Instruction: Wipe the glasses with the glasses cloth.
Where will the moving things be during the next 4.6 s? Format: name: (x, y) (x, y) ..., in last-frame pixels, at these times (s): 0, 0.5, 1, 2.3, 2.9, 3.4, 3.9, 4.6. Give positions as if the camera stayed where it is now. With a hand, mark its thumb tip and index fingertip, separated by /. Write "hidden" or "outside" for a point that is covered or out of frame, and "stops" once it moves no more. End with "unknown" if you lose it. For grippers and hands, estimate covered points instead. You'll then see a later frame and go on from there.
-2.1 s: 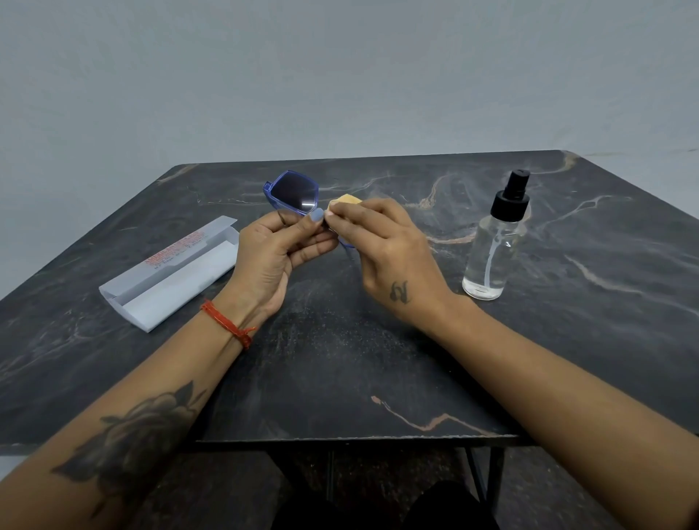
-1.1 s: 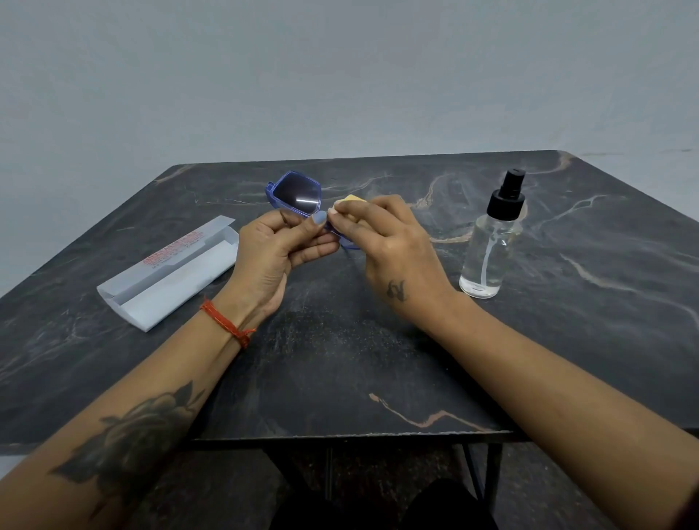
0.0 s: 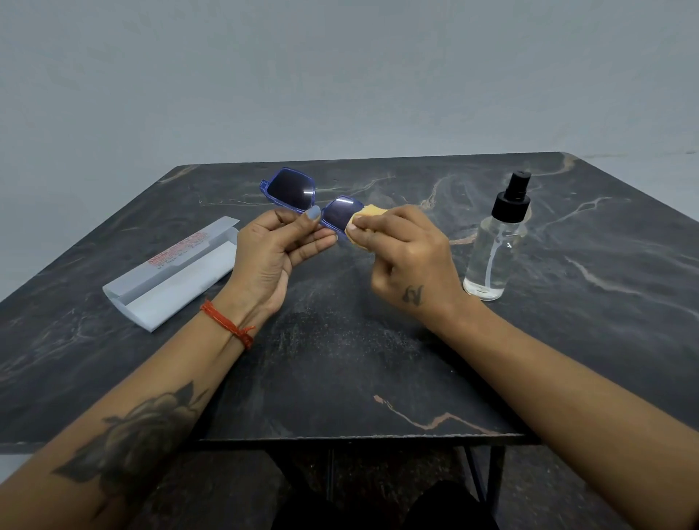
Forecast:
yellow glasses cloth: (367, 216) (354, 220) (358, 233) (374, 215) (375, 245) (377, 242) (342, 305) (348, 315)
left hand: (316, 212)/(312, 221) (320, 212)/(315, 221) (315, 214)/(310, 222) (322, 214)/(315, 225) (314, 211)/(306, 220) (311, 217)/(306, 217) (308, 223)/(306, 216) (317, 230)/(315, 219)
right hand: (386, 235)/(352, 226) (380, 219)/(357, 203) (378, 242)/(353, 224) (401, 239)/(374, 231) (384, 241)/(368, 236) (381, 236)/(364, 224) (342, 313)/(329, 300) (387, 207)/(382, 213)

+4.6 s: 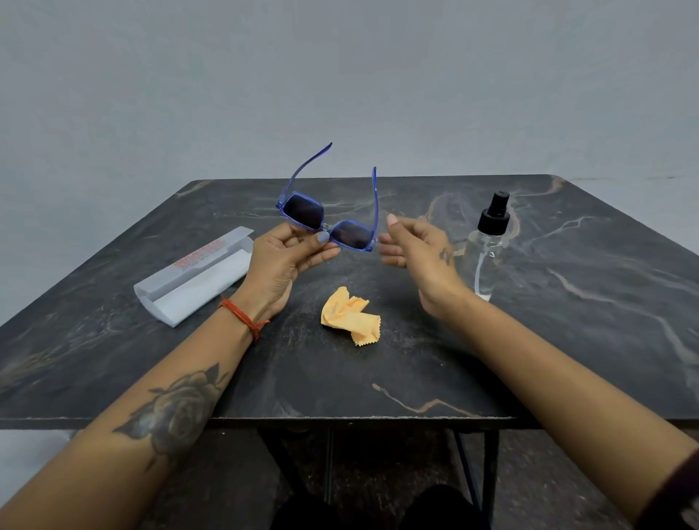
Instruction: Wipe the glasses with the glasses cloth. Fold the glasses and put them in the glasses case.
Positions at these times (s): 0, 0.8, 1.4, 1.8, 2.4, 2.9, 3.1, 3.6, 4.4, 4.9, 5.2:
blue sunglasses: (327, 224) (346, 233) (348, 243) (353, 241) (350, 246) (359, 269) (358, 274) (356, 278) (339, 286) stops
yellow glasses cloth: (351, 317) (351, 317) (351, 317) (351, 317) (351, 317) (351, 317) (351, 317) (351, 317) (352, 320) (350, 315) (345, 294)
left hand: (326, 239)/(324, 230) (293, 215)/(301, 209) (304, 236)/(316, 223) (311, 237)/(318, 219) (313, 246)/(317, 239) (325, 280)/(331, 276) (323, 284)/(330, 279) (325, 288)/(327, 284) (335, 308)/(359, 294) (335, 317)/(338, 315) (303, 283)/(319, 291)
right hand: (388, 221)/(383, 226) (389, 221)/(389, 195) (395, 232)/(372, 221) (384, 235)/(372, 227) (378, 255)/(374, 246) (401, 288)/(402, 291) (413, 301)/(410, 297) (385, 275)/(387, 275) (359, 324)/(367, 321) (352, 279)/(353, 271) (346, 265)/(349, 245)

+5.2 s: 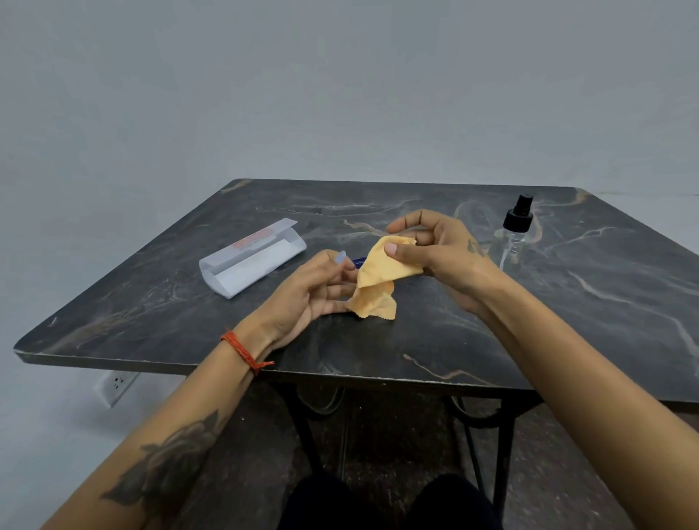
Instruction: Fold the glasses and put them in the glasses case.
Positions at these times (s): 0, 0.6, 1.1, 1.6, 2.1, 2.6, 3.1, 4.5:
yellow glasses cloth: (379, 278) (366, 269) (370, 314) (372, 308) (366, 303) (297, 250) (267, 250) (255, 257)
left hand: (346, 262)/(358, 272) (349, 265)/(349, 263) (338, 319)/(343, 308) (346, 306)/(342, 302) (323, 305)/(332, 298) (250, 267)/(252, 259) (234, 266)/(233, 261) (209, 268)/(232, 265)
right hand: (384, 250)/(387, 232) (390, 254)/(381, 245) (401, 325)/(393, 317) (406, 300)/(400, 302) (402, 302)/(398, 302) (334, 236)/(324, 235) (295, 231)/(291, 229) (280, 236)/(286, 234)

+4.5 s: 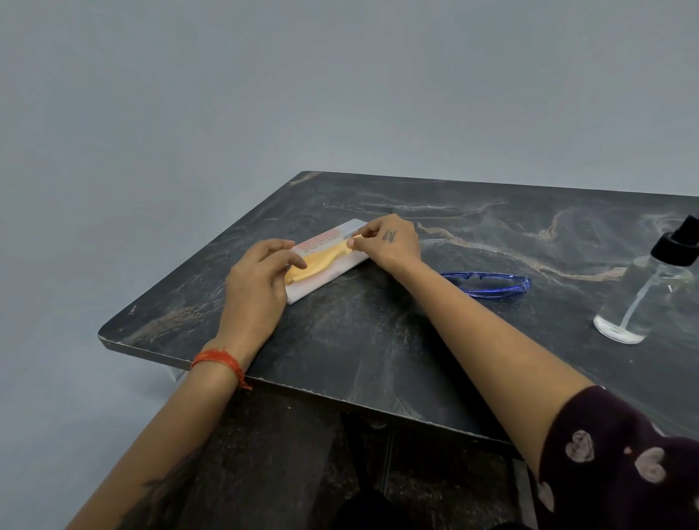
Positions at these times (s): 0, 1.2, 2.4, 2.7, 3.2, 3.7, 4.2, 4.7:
blue sunglasses: (484, 284) (484, 284) (484, 284) (484, 284) (484, 284) (468, 288) (462, 278) (399, 220)
yellow glasses cloth: (321, 261) (302, 274) (324, 271) (330, 270) (354, 290) stops
translucent white glasses case: (323, 262) (316, 265) (326, 263) (330, 260) (331, 263) (352, 270) (354, 270) (349, 267)
left hand: (275, 270)/(298, 269) (274, 271)/(301, 264) (284, 234)/(293, 244) (271, 217)/(286, 244) (273, 218)/(287, 240) (291, 217)/(304, 240) (295, 220)/(310, 239) (297, 221)/(313, 240)
right hand: (349, 239)/(354, 236) (320, 283)/(320, 258) (319, 287)/(320, 251) (322, 286)/(321, 250) (350, 266)/(343, 235) (483, 298)/(468, 281) (475, 277)/(462, 270) (405, 226)/(409, 211)

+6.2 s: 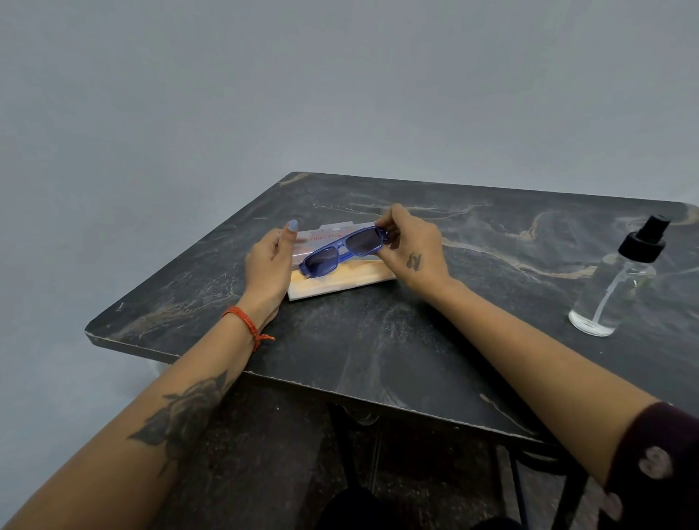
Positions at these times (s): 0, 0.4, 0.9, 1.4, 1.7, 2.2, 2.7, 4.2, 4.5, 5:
blue sunglasses: (343, 250) (334, 259) (332, 253) (338, 256) (341, 265) (341, 269) (346, 268) hidden hidden hidden
translucent white glasses case: (340, 263) (342, 262) (342, 263) (343, 264) (343, 264) (345, 263) (342, 269) (346, 265) (324, 250) (295, 240)
left hand: (291, 219)/(305, 240) (292, 218)/(307, 239) (291, 218)/(307, 239) (290, 218)/(306, 238) (292, 219)/(306, 239) (296, 219)/(306, 242) (313, 240)/(316, 245) (329, 272)/(326, 251) (309, 256)/(299, 237) (288, 245)/(269, 231)
right hand: (366, 240)/(378, 229) (378, 254)/(368, 232) (381, 239)/(371, 228) (388, 246)/(383, 238) (390, 257)/(383, 250) (391, 256)/(378, 251) (351, 288)/(359, 220) (377, 264)/(392, 245) (354, 246)/(364, 230) (321, 234)/(326, 216)

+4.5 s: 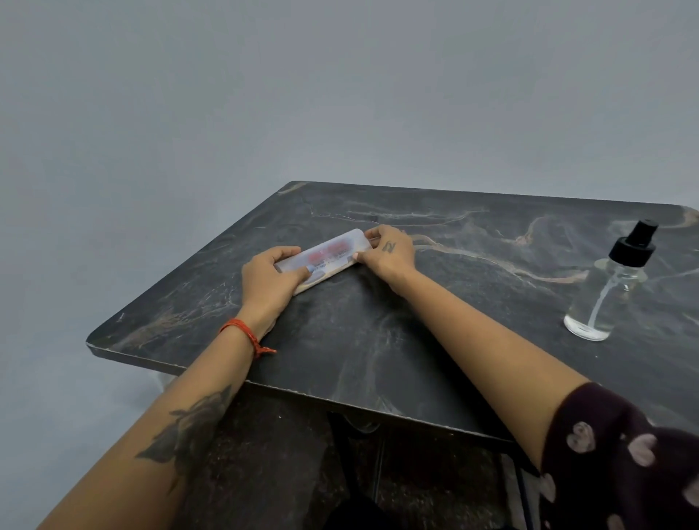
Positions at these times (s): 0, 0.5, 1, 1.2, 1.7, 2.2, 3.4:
translucent white glasses case: (324, 259) (295, 249) stops
clear spray bottle with black cap: (609, 285) (609, 285) (609, 285) (609, 285) (609, 285) (605, 279) (352, 230)
left hand: (309, 265)/(299, 247) (288, 255)/(269, 241) (290, 248)/(267, 233) (322, 249)/(310, 228) (572, 281)/(544, 231) (587, 308)/(585, 263) (348, 249)/(350, 201)
right hand: (354, 254)/(363, 238) (321, 243)/(326, 225) (322, 244)/(329, 225) (353, 230)/(361, 206) (612, 218)/(645, 177) (578, 299)/(598, 274) (344, 248)/(351, 226)

